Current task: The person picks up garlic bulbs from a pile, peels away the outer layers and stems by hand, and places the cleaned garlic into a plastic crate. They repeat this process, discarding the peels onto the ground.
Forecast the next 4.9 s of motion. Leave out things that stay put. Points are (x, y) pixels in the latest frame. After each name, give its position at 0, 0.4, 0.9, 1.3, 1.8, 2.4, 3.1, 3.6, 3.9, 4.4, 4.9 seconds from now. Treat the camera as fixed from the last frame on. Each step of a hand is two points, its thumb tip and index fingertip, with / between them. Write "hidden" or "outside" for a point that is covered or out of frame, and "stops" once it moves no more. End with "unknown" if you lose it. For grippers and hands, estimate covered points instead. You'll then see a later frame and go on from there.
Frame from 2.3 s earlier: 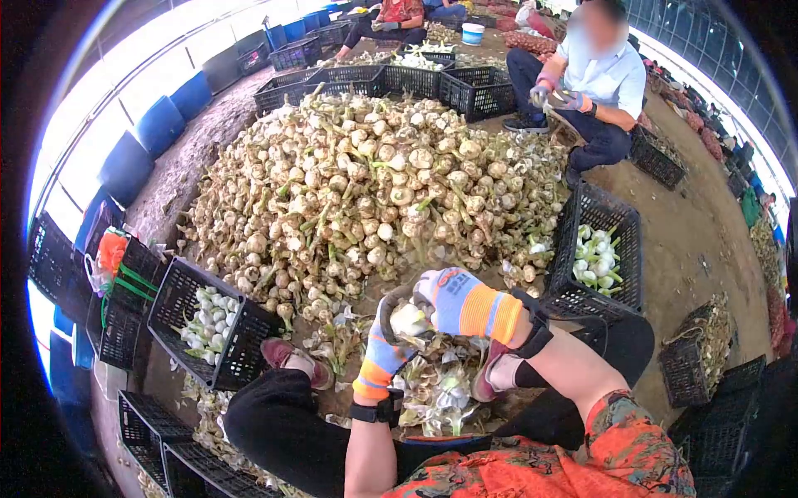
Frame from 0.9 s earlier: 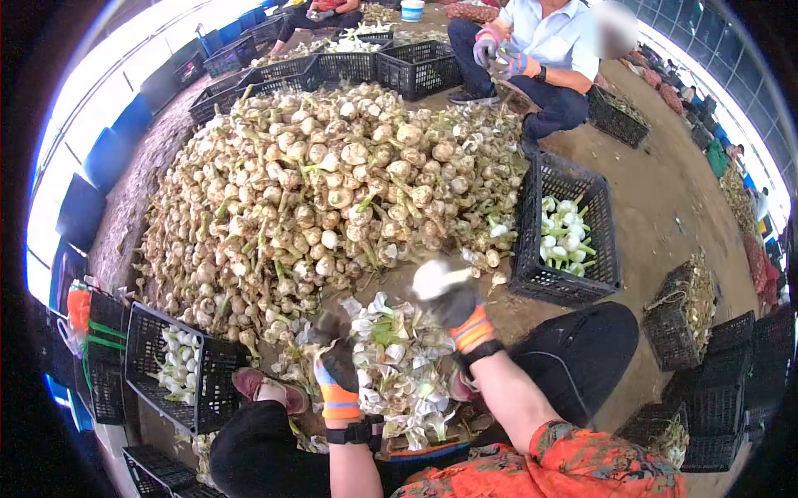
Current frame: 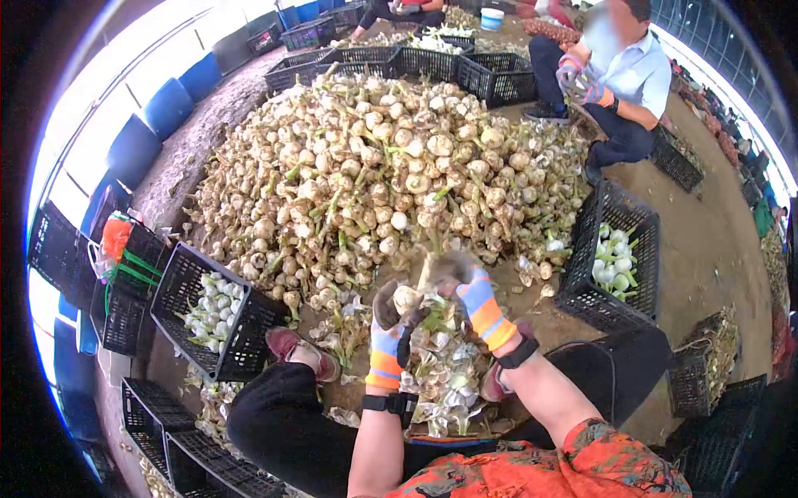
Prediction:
garlic bulb with long pale stem: (408, 298) (407, 303) (404, 302) (402, 302) (404, 305) (424, 332) (422, 328) (403, 308) (411, 314) (393, 311) (410, 318)
left hand: (416, 310)/(398, 285) (413, 316)/(388, 290) (413, 317)/(387, 292) (408, 313)/(389, 293) (403, 304)/(406, 298) (441, 352)/(425, 305) (442, 338)/(413, 300) (391, 323)/(386, 313) (415, 324)/(409, 314) (381, 323)/(376, 311) (416, 327)/(412, 319)
right hand: (443, 284)/(446, 255) (423, 298)/(414, 287) (438, 303)/(425, 289) (424, 310)/(423, 302) (440, 305)/(438, 289) (478, 284)/(477, 266) (441, 325)/(442, 306) (471, 299)/(480, 285) (437, 322)/(441, 307) (458, 297)/(466, 289) (435, 329)/(435, 305)

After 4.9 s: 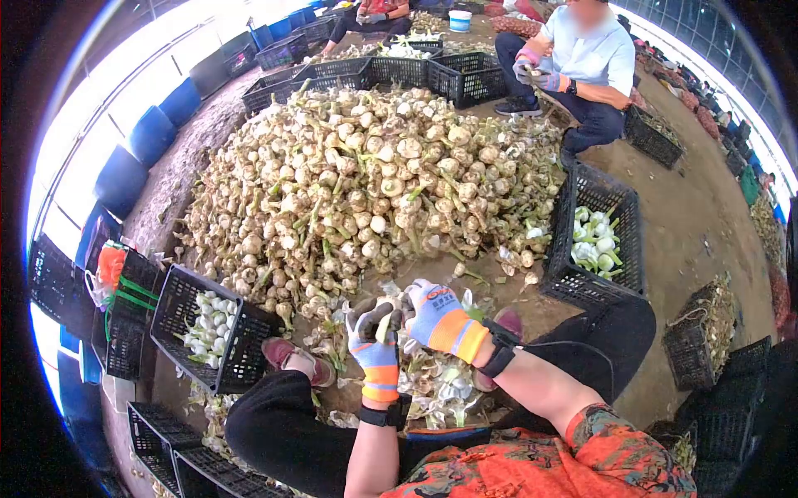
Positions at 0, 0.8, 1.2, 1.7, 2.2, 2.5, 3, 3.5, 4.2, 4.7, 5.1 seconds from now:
garlic bulb with long pale stem: (388, 309) (378, 301) (381, 308) (346, 298) hidden hidden hidden hidden hidden hidden hidden
garlic bulb with green stem: hidden hidden hidden hidden (428, 225) (378, 289) (376, 305) (375, 308) (382, 316) (390, 319) (382, 322)
left hand: (393, 317)/(388, 309) (356, 310)/(358, 290) (356, 312)/(367, 290) (335, 298)/(342, 287) (381, 286)/(352, 261) (389, 296)/(362, 274) (394, 317)/(363, 289) (374, 311)/(361, 291) (371, 306)/(379, 300) (404, 336)/(382, 297) (383, 313)/(376, 288)
right hand: (412, 318)/(411, 295) (402, 307)/(394, 291) (410, 299)/(396, 290) (434, 251)/(426, 246) (443, 210)/(437, 206) (385, 271)/(380, 262) (390, 297)/(382, 280) (386, 299)/(379, 282) (417, 302)/(405, 283) (444, 272)/(439, 265) (397, 317)/(392, 303)

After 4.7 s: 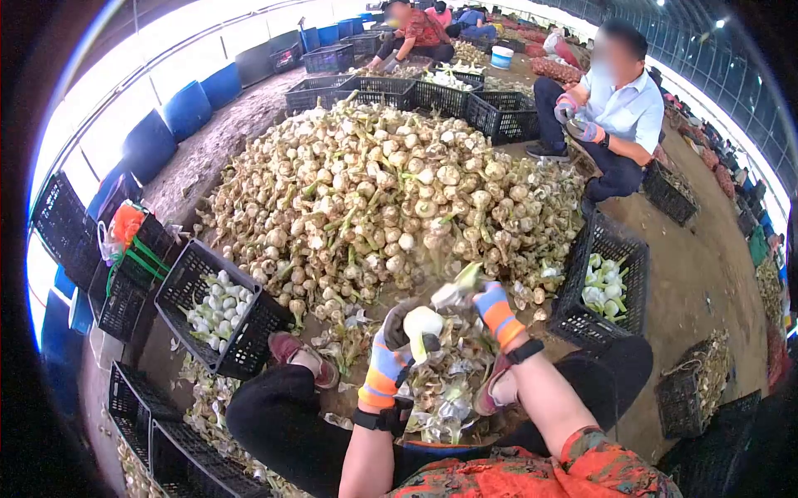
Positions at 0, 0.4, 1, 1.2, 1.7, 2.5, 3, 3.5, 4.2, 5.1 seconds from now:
garlic bulb with green stem: (421, 325) (413, 327) (398, 311) (397, 313) (409, 309) (590, 266) hidden hidden hidden hidden
large garlic bulb with short stem: hidden hidden hidden hidden hidden hidden (453, 275) (411, 305) (416, 307) (409, 307)
left hand: (433, 341)/(416, 304) (416, 318)/(411, 295) (389, 316)/(381, 304) (378, 315)/(383, 298) (385, 310)/(394, 296) (425, 307)/(403, 293) (427, 293)/(415, 276) (425, 320)/(394, 296) (418, 318)/(396, 298) (414, 321)/(401, 296)
right hand: (468, 293)/(464, 287) (430, 323)/(426, 310) (423, 318)/(427, 300) (443, 293)/(449, 275) (434, 301)/(426, 297) (513, 246)/(511, 239) (473, 272)/(458, 262) (429, 302)/(418, 299) (433, 313)/(424, 301) (455, 317)/(443, 295)

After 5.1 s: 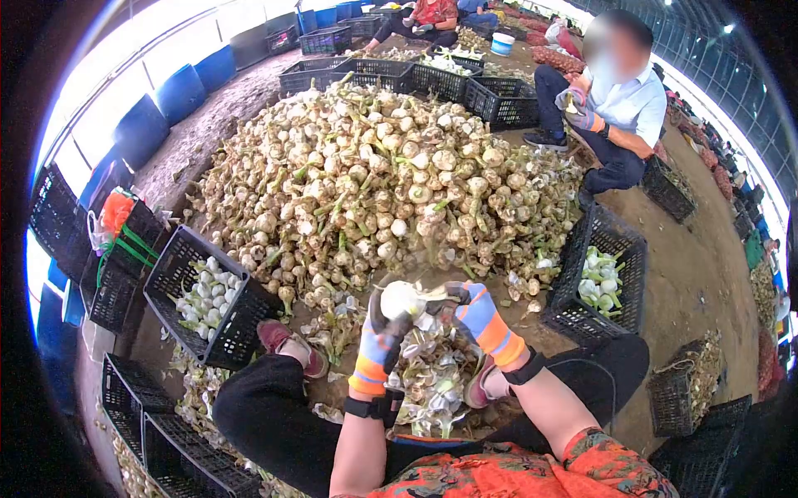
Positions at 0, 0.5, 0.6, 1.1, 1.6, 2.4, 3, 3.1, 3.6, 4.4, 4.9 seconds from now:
large garlic bulb with short stem: (400, 300) (396, 312) (403, 316) (398, 306) (388, 303) (571, 269) hidden hidden hidden hidden hidden
garlic bulb: hidden hidden hidden hidden hidden hidden (427, 277) (414, 287) (407, 302) (405, 298) (410, 314)
left hand: (405, 315)/(392, 287) (418, 332)/(394, 289) (424, 334)/(402, 291) (411, 313)/(381, 286) (360, 306)/(369, 291) (394, 298)/(382, 287) (423, 302)/(400, 274) (421, 303)/(403, 274) (397, 308)/(393, 295) (395, 304)/(392, 284) (427, 323)/(409, 293)
right hand: (448, 311)/(436, 288) (443, 303)/(434, 288) (427, 312)/(416, 293) (423, 299)/(423, 283) (439, 285)/(448, 265) (501, 259)/(492, 257) (459, 270)/(454, 263) (451, 278)/(446, 265) (422, 299)/(419, 289) (437, 303)/(434, 282) (454, 289)/(450, 277)

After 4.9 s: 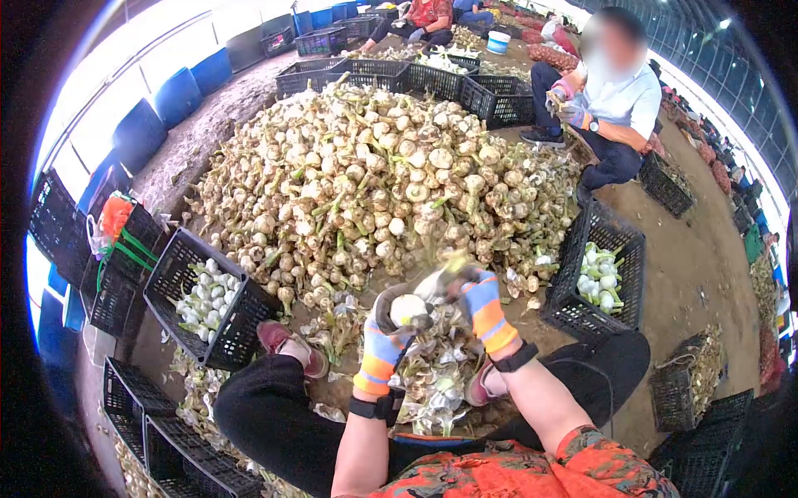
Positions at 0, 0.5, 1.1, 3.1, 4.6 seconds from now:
small garlic bulb with thin stem: hidden hidden hidden (459, 297) (380, 302)
left hand: (425, 320)/(407, 291) (426, 326)/(409, 286) (389, 308)/(389, 294) (360, 298)/(364, 294) (385, 314)/(366, 298)
right hand: (451, 286)/(447, 274) (427, 317)/(426, 304) (427, 285)/(432, 274) (463, 290)/(460, 288) (408, 303)/(399, 295)

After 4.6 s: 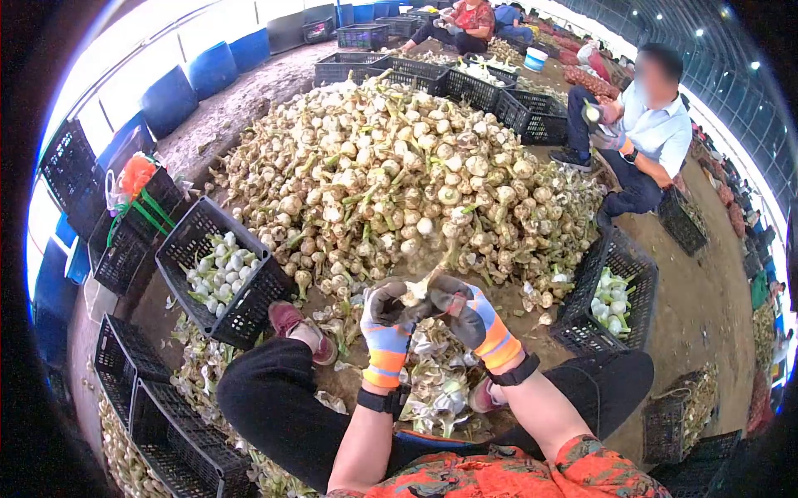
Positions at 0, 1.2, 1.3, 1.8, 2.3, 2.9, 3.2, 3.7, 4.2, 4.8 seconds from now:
small garlic bulb with thin stem: (414, 294) (421, 302) (421, 305) (423, 310) (413, 292) hidden hidden hidden hidden hidden
heap of garlic peels: (439, 380) (439, 380) (439, 380) (439, 380) (439, 380) (422, 367) (414, 378) (378, 407) (257, 403) (282, 376)
left hand: (416, 306)/(400, 288) (431, 312)/(422, 286) (432, 316)/(421, 285) (434, 327)/(429, 284) (401, 296)/(402, 282) (259, 292)/(277, 277) (281, 295)/(291, 287) (122, 399)/(117, 350) (306, 354)/(301, 340) (352, 317)/(336, 293)
right hand: (444, 298)/(435, 289) (452, 294)/(446, 283) (480, 271)/(472, 264) (439, 305)/(440, 295) (434, 296)/(435, 283) (453, 307)/(465, 294) (415, 349)/(416, 337) (382, 417)/(372, 398) (427, 396)/(430, 395) (447, 341)/(442, 344)

